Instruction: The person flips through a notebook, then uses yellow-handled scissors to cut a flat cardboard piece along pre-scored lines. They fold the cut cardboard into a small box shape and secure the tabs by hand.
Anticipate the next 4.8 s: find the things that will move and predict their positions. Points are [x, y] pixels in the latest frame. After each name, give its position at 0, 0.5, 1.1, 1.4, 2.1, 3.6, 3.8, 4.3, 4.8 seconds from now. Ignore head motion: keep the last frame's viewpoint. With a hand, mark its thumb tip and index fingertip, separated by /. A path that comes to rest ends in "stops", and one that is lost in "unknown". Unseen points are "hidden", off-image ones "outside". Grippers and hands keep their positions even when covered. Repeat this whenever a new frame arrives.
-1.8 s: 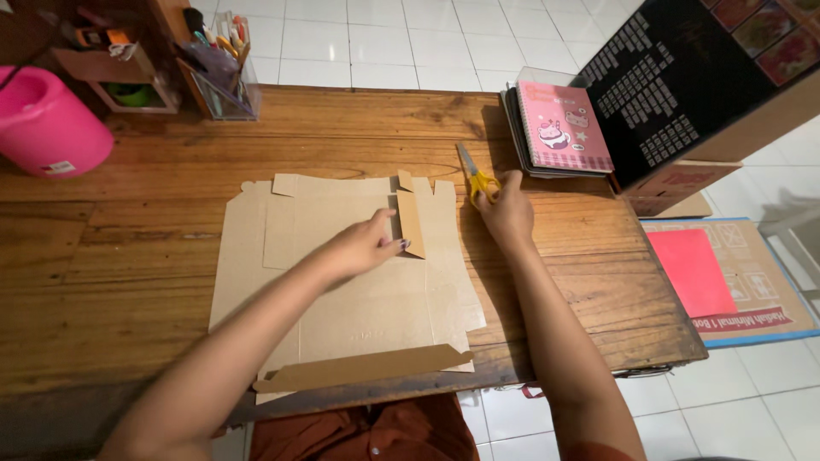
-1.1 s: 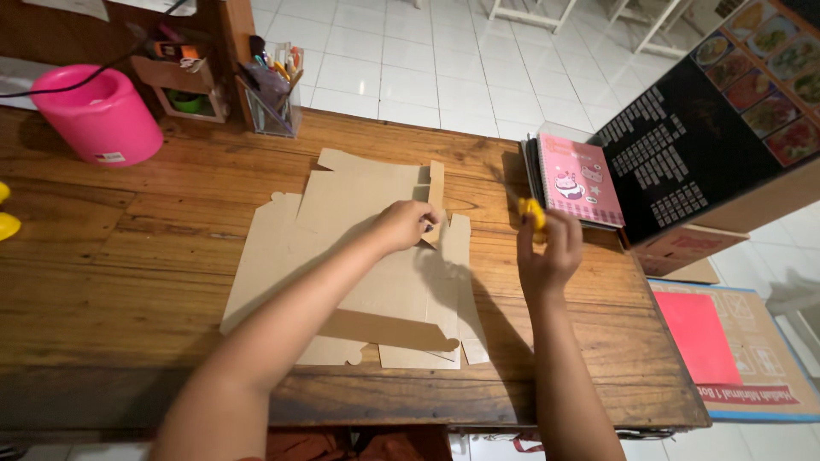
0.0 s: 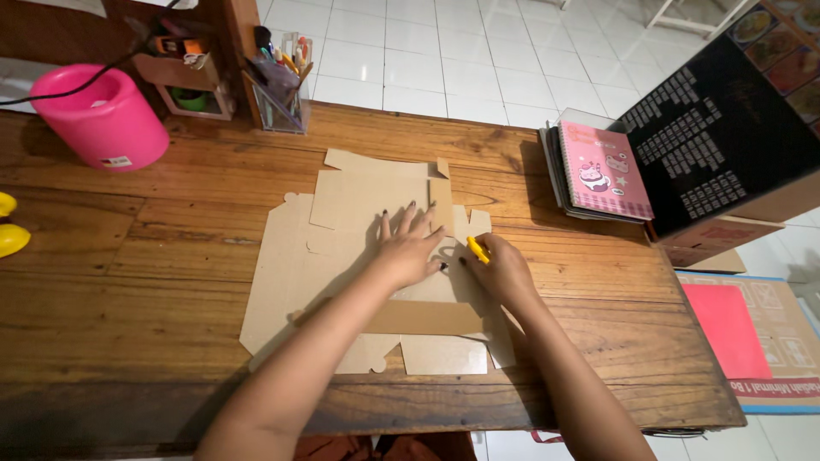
yellow-handled scissors: [480, 252] [447, 281] [464, 240] [446, 246] [445, 243] [443, 248] [451, 229] [445, 249] [439, 240]
left hand: [437, 267]/[445, 229] [425, 245]/[432, 221] [425, 244]/[428, 214] stops
right hand: [465, 258]/[476, 243] [444, 286]/[442, 247] [472, 251]/[470, 226] [452, 258]/[443, 221] [447, 250]/[439, 221] [454, 266]/[440, 224] [453, 244]/[450, 211] [452, 258]/[441, 227] [446, 252]/[440, 221]

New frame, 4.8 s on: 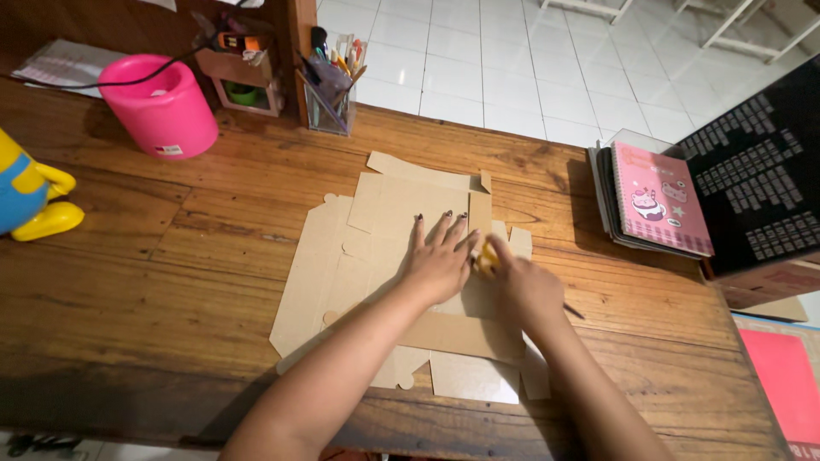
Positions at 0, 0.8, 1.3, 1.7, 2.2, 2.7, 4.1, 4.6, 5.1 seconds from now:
yellow-handled scissors: [489, 260] [500, 247] [491, 265] [491, 273] [498, 264] [560, 264] [525, 292] [501, 315] [521, 322]
cardboard box blank with folded flaps: [413, 259] [413, 259] [413, 259] [413, 259] [413, 259] [424, 257] [429, 240] [432, 235] [433, 233]
left hand: [468, 260]/[476, 230] [470, 262]/[477, 231] [470, 260]/[477, 227] [473, 258]/[479, 226] [476, 260]/[482, 223] [479, 330]/[487, 329] [466, 294]/[484, 253] [473, 298]/[475, 259] [477, 299]/[484, 262]
right hand: [496, 273]/[492, 239] [505, 262]/[499, 229] [499, 277]/[493, 245] [495, 279]/[492, 251] [507, 277]/[500, 238] [543, 271]/[549, 276] [510, 302]/[497, 282] [486, 337]/[500, 310] [522, 345]/[527, 307]

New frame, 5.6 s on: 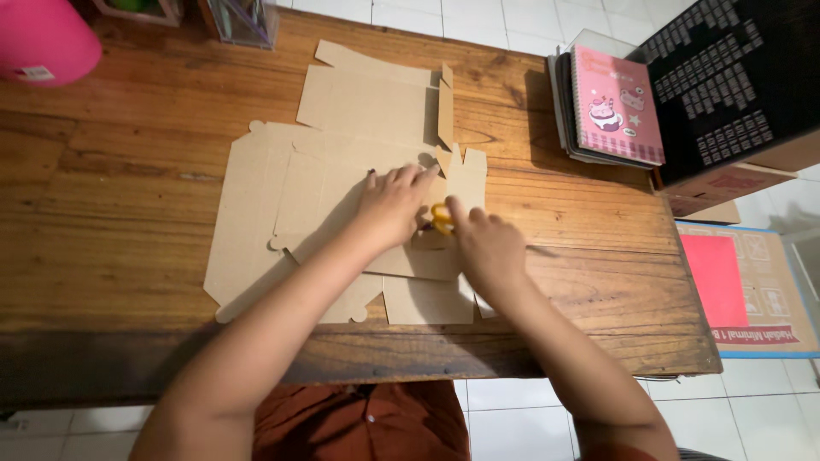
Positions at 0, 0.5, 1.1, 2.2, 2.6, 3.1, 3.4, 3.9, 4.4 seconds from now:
yellow-handled scissors: [447, 220] [448, 189] [445, 232] [456, 149] [453, 148] [448, 169] [448, 174] [447, 201] [447, 219]
cardboard box blank with folded flaps: [368, 160] [358, 147] stops
left hand: [416, 220]/[435, 167] [416, 193]/[428, 158] [418, 186]/[427, 151] [418, 189]/[423, 155] [419, 190]/[424, 157] [419, 187]/[426, 150] stops
right hand: [461, 231]/[454, 205] [462, 208]/[453, 172] [460, 244]/[449, 215] [456, 153]/[460, 129] [457, 164]/[461, 132] [454, 176]/[454, 152] [454, 185]/[453, 161] [457, 220]/[451, 186] [460, 231]/[449, 205]

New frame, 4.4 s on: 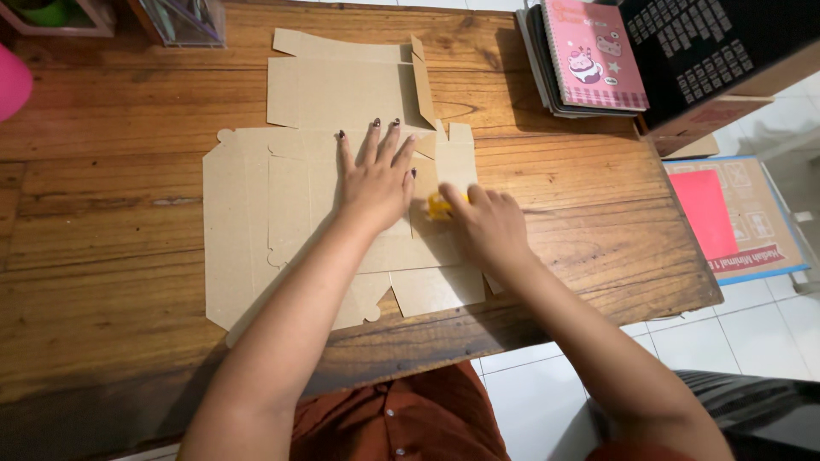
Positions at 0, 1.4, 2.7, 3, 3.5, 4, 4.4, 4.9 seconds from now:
yellow-handled scissors: [445, 206] [482, 248] [451, 204] [458, 240] [452, 216] [477, 241] [546, 211] [522, 196]
cardboard box blank with folded flaps: [343, 145] [357, 144] [357, 136] [357, 136] [357, 136] [362, 146] [355, 162] [365, 316]
left hand: [409, 176]/[411, 135] [423, 242]/[422, 191] [424, 245]/[423, 190] [422, 246]/[424, 192] [425, 245]/[426, 192] [430, 206]/[403, 162] [410, 200]/[406, 192] [197, 266]/[215, 263]
right hand: [459, 216]/[445, 191] [476, 278]/[470, 215] [453, 224]/[449, 187] [472, 249]/[454, 219] [466, 228]/[450, 198] [481, 250]/[470, 212] [538, 218]/[552, 166] [509, 209]/[521, 148]

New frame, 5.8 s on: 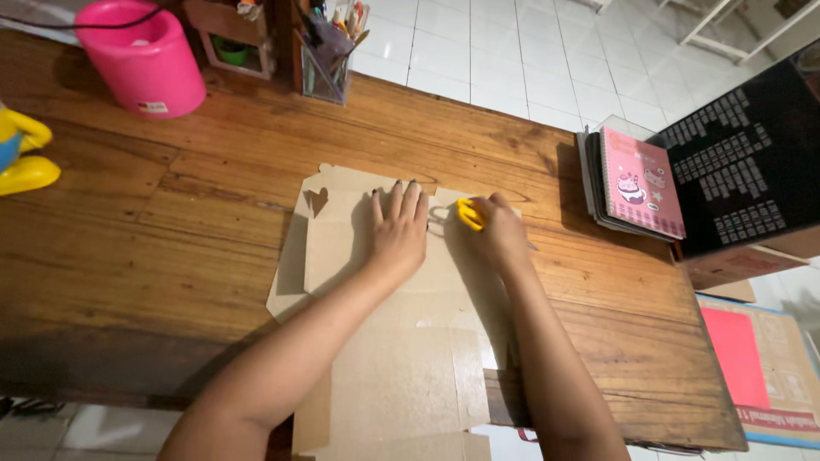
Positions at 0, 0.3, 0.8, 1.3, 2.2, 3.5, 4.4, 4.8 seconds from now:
yellow-handled scissors: [474, 216] [466, 214] [431, 236] [450, 206] [438, 190] [432, 202] [434, 217] [483, 216]
left hand: [417, 231]/[422, 197] [421, 231]/[423, 215] [417, 238]/[414, 196] [421, 242]/[415, 204] [421, 244]/[409, 202] [418, 245]/[407, 202] [420, 250]/[408, 205] [419, 227]/[417, 214]
right hand: [470, 220]/[471, 204] [463, 218]/[461, 201] [425, 242]/[422, 210] [451, 224]/[453, 188] [445, 203]/[436, 169] [441, 214]/[433, 181] [431, 246]/[431, 202] [453, 226]/[484, 200]

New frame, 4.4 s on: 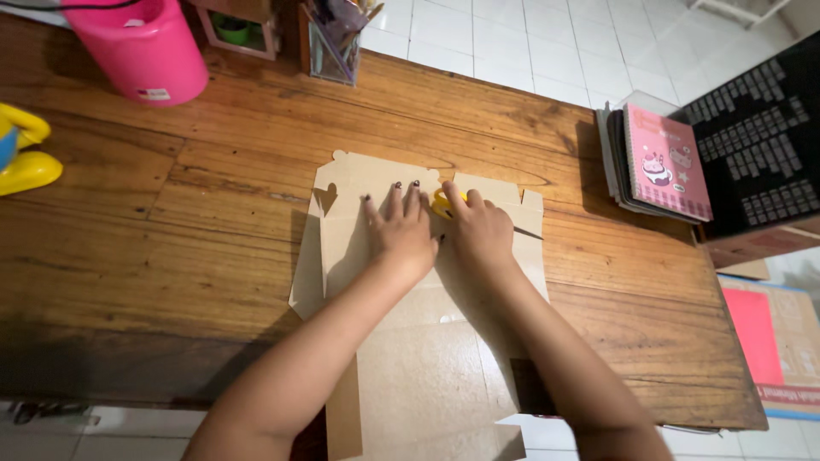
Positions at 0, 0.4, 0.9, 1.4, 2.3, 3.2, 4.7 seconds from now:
yellow-handled scissors: [451, 205] [503, 204] [496, 220] [475, 238] [460, 225] [454, 178] [452, 189]
cardboard box blank with folded flaps: [410, 315] [401, 320] [409, 301] [404, 287] [404, 278] stops
left hand: [435, 240]/[422, 192] [434, 216]/[431, 201] [443, 212]/[436, 171] [426, 280]/[427, 208] [430, 198]/[434, 166] stops
right hand: [447, 236]/[448, 189] [472, 215]/[504, 187] [479, 239]/[483, 234] [467, 255]/[468, 225] [471, 232]/[468, 209] [465, 190]/[460, 162] [459, 198]/[461, 172]

